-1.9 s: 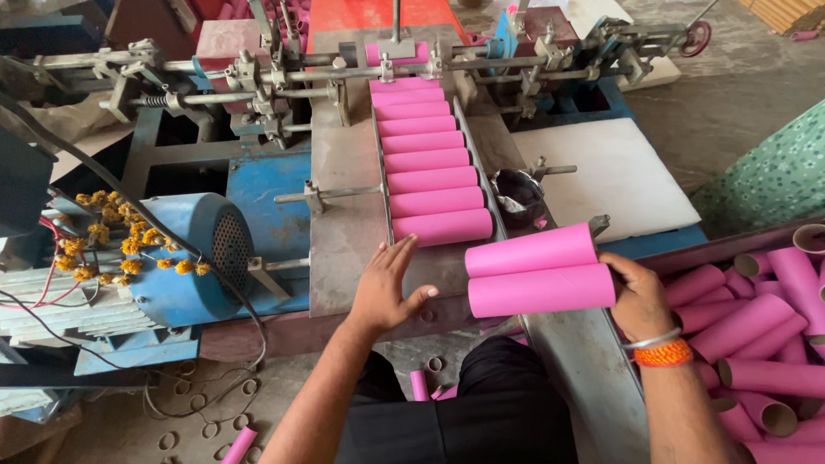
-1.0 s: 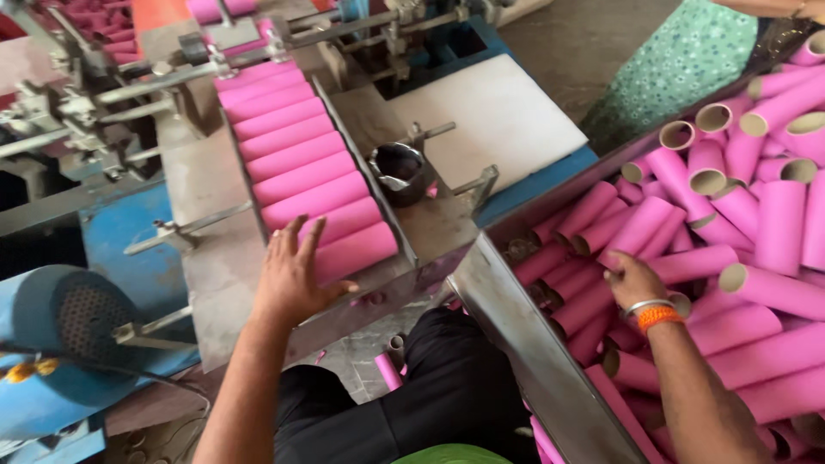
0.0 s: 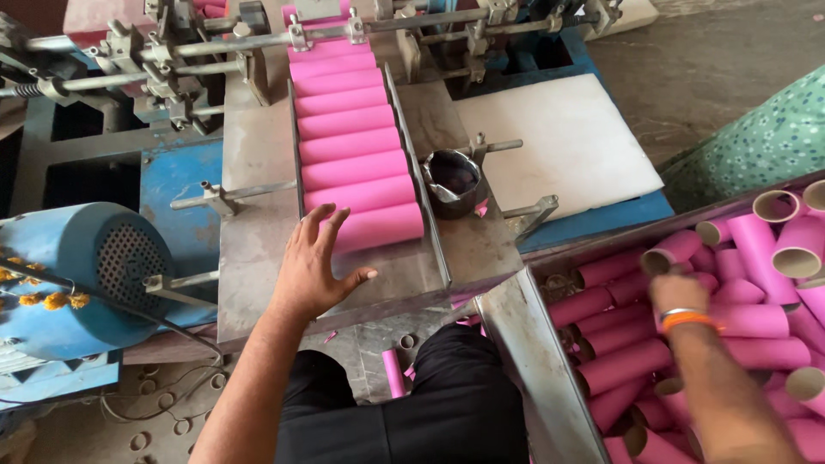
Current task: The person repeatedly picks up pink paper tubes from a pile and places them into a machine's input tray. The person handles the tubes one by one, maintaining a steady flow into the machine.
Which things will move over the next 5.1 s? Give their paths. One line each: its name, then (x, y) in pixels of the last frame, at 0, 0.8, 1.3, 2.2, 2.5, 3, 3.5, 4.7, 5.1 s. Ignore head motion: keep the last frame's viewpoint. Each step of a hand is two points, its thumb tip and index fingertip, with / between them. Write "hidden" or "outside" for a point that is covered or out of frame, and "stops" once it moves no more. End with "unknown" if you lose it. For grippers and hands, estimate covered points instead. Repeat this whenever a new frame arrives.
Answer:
pair of pink paper tubes: (365, 213) (353, 215) (304, 119) stops
pair of pink paper tubes: hidden (589, 295) (439, 266) (372, 237) (370, 237) (353, 219) (340, 226) (327, 180) (327, 180)
pair of pink paper tubes: hidden hidden hidden hidden hidden hidden hidden (526, 232) (374, 255)
left hand: (375, 273)/(343, 208) (371, 260)/(345, 210) (377, 286)/(349, 216) (370, 276)/(350, 212) (362, 270)/(342, 213) (360, 269)/(337, 217) (347, 255)/(323, 219) (382, 284)/(352, 208) (379, 302)/(363, 210)
right hand: (655, 274)/(660, 278) (664, 292)/(662, 271) (505, 243)/(498, 230) (638, 375)/(647, 339) (646, 352)/(639, 332) (644, 324)/(655, 311) (629, 327)/(629, 327) (605, 199)/(612, 193) (415, 213)/(413, 196)

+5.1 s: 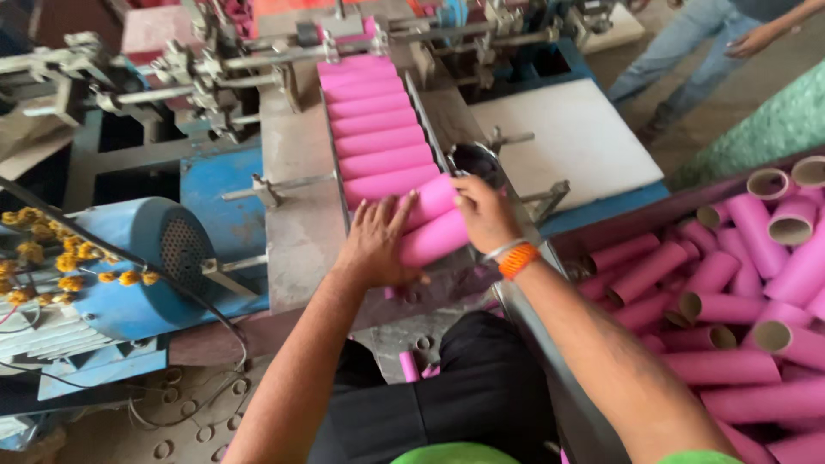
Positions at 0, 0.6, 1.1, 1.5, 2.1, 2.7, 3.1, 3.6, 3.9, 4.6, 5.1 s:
pair of pink paper tubes: (432, 222) (415, 215) (404, 190) (404, 189) (397, 173) (383, 145) stops
pair of pink paper tubes: hidden hidden hidden hidden (674, 248) (422, 218) (431, 205) (424, 177) (419, 178) (368, 181) (368, 181)
pink paper tube: hidden hidden hidden hidden hidden hidden hidden hidden (684, 210) (505, 217) (417, 217)
pink paper tube: hidden hidden hidden hidden hidden hidden hidden hidden (685, 264) (513, 257) (432, 254)
left hand: (420, 281)/(406, 195) (414, 259)/(394, 197) (411, 253)/(392, 199) (410, 250)/(390, 200) (425, 242)/(399, 196) (400, 262)/(396, 202) (413, 257)/(391, 199) (412, 250)/(390, 199) (415, 245)/(391, 195) (403, 248)/(370, 206) (420, 232)/(409, 197)
right hand: (455, 198)/(453, 182) (629, 304)/(646, 271) (641, 302)/(658, 269) (672, 231)/(674, 228) (766, 229)/(770, 211) (549, 200)/(548, 195) (587, 289)/(595, 258) (597, 280)/(585, 261) (742, 219)/(761, 205) (563, 215)/(571, 192) (465, 211)/(460, 189)

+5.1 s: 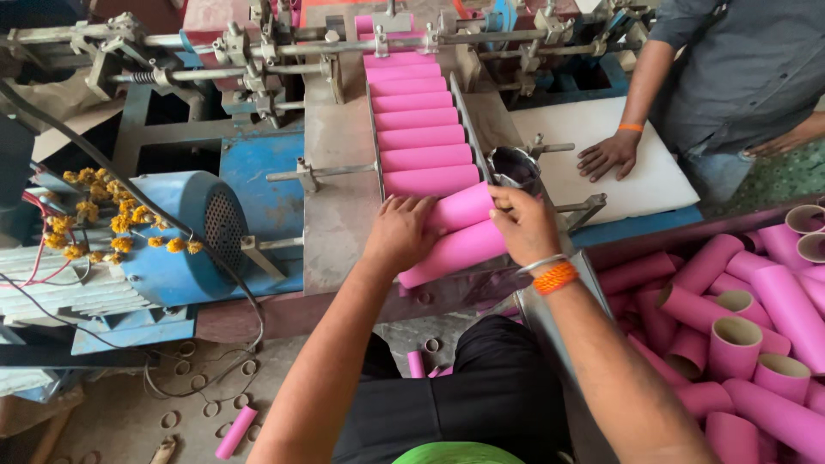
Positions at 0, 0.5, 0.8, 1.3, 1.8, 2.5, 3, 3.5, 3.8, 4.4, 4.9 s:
pink paper tube: (451, 211) (425, 210) (426, 206) (413, 195) (463, 144) stops
pink paper tube: (454, 253) (520, 133) (505, 145) (504, 145) (480, 211) (497, 178) (479, 131) stops
pair of pink paper tubes: hidden hidden hidden hidden hidden hidden hidden (743, 258) (721, 237) (472, 205) (475, 175)
left hand: (442, 230)/(434, 195) (400, 225)/(410, 202) (407, 225)/(408, 199) (415, 228)/(404, 192) (434, 239)/(430, 203) (435, 233)/(425, 199) (432, 233)/(423, 200) (434, 231)/(424, 197) (444, 233)/(427, 188) (435, 258)/(438, 188) (446, 243)/(433, 181)
right hand: (490, 213)/(487, 191) (554, 81)/(536, 80) (521, 102)/(510, 102) (547, 98)/(534, 93) (541, 221)/(545, 209) (664, 297)/(650, 281) (665, 294)/(655, 284) (688, 306)/(679, 287) (777, 235)/(763, 206) (573, 228)/(572, 212) (673, 305)/(673, 286)

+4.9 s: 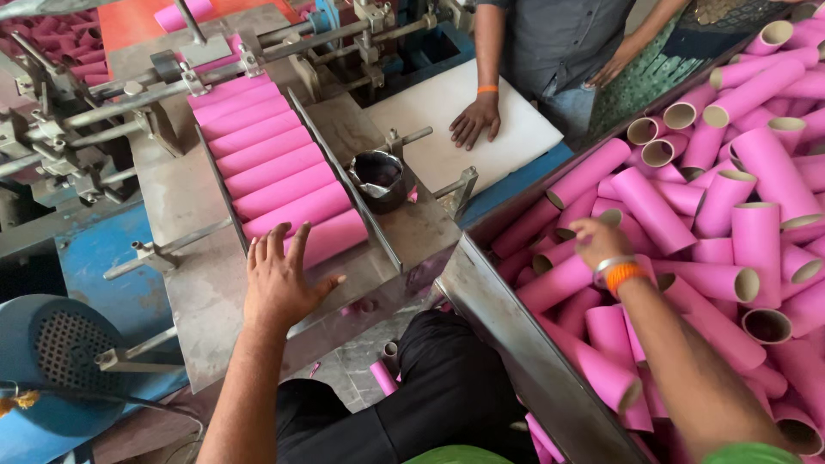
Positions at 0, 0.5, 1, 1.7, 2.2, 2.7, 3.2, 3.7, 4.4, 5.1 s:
pair of pink paper tubes: (307, 227) (291, 226) (260, 218) (230, 198) stops
pair of pink paper tubes: hidden hidden (530, 184) (313, 255) (284, 241) (271, 240) (255, 194) stops
pair of pink paper tubes: hidden hidden hidden hidden hidden hidden (513, 189) (311, 264) (323, 242) (295, 231)
left hand: (341, 277)/(303, 219) (335, 268)/(297, 223) (332, 267)/(292, 220) (348, 291)/(309, 221) (337, 277)/(296, 227) (336, 267)/(297, 225) (331, 261)/(291, 226) (357, 294)/(317, 215) (341, 285)/(302, 225) (338, 283)/(295, 227)
right hand: (579, 246)/(574, 227) (546, 259)/(544, 259) (582, 141)/(578, 110) (562, 237)/(570, 224) (509, 272)/(499, 262) (562, 270)/(547, 271) (582, 145)/(588, 135) (363, 211)/(361, 200) (576, 311)/(562, 280) (552, 288)/(548, 281)

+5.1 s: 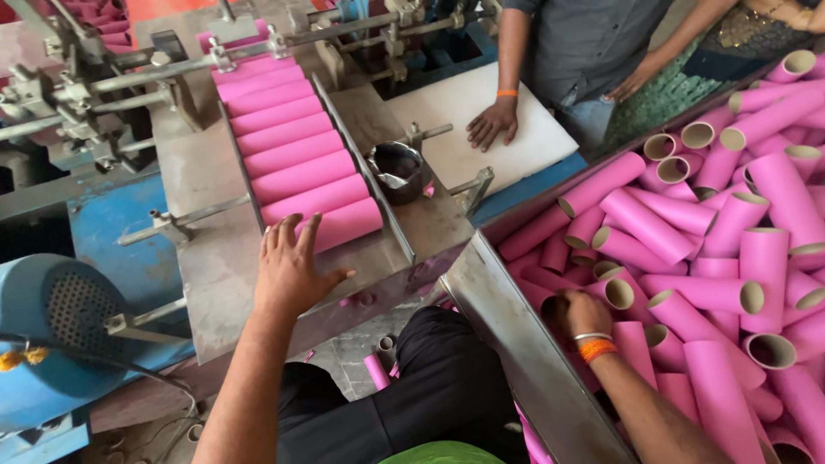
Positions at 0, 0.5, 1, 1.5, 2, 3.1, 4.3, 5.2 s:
pair of pink paper tubes: (322, 214) (319, 211) (285, 132) stops
pair of pink paper tubes: hidden (514, 208) (426, 245) (352, 239) (330, 232) (318, 211) (303, 169) (303, 169)
pair of pink paper tubes: hidden hidden hidden hidden hidden (585, 226) (352, 241) (356, 225)
left hand: (350, 272)/(313, 212) (348, 256)/(309, 206) (336, 249)/(304, 209) (353, 291)/(333, 213) (354, 288)/(325, 214) (353, 274)/(322, 214) (368, 299)/(338, 206) (352, 275)/(322, 216)
right hand: (559, 299)/(555, 292) (591, 204)/(587, 183) (481, 223)/(473, 207) (402, 210)/(393, 209) (591, 352)/(584, 312) (633, 211)/(657, 162) (399, 209)/(407, 194) (596, 296)/(590, 285)

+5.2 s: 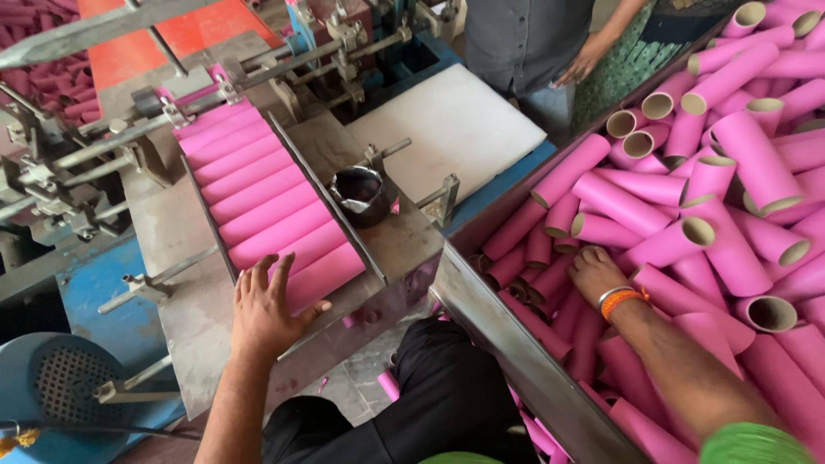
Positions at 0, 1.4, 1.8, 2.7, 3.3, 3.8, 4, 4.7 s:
pair of pink paper tubes: (303, 263) (258, 253) (217, 242) stops
pair of pink paper tubes: hidden (505, 172) (375, 244) (292, 263) (200, 269) stops
pink paper tube: hidden hidden hidden hidden hidden hidden (509, 205) (321, 282)
left hand: (329, 304)/(289, 253) (322, 290)/(278, 248) (315, 301)/(256, 239) (318, 296)/(286, 256) (331, 460)/(280, 369) (260, 365)/(190, 311) (330, 331)/(269, 278) (315, 313)/(291, 269)
right hand: (581, 276)/(574, 266) (564, 143)/(569, 134) (409, 201)/(403, 182) (513, 284)/(514, 278) (576, 234)/(583, 235) (549, 219)/(542, 212) (547, 185)/(542, 168) (541, 227)/(549, 204)

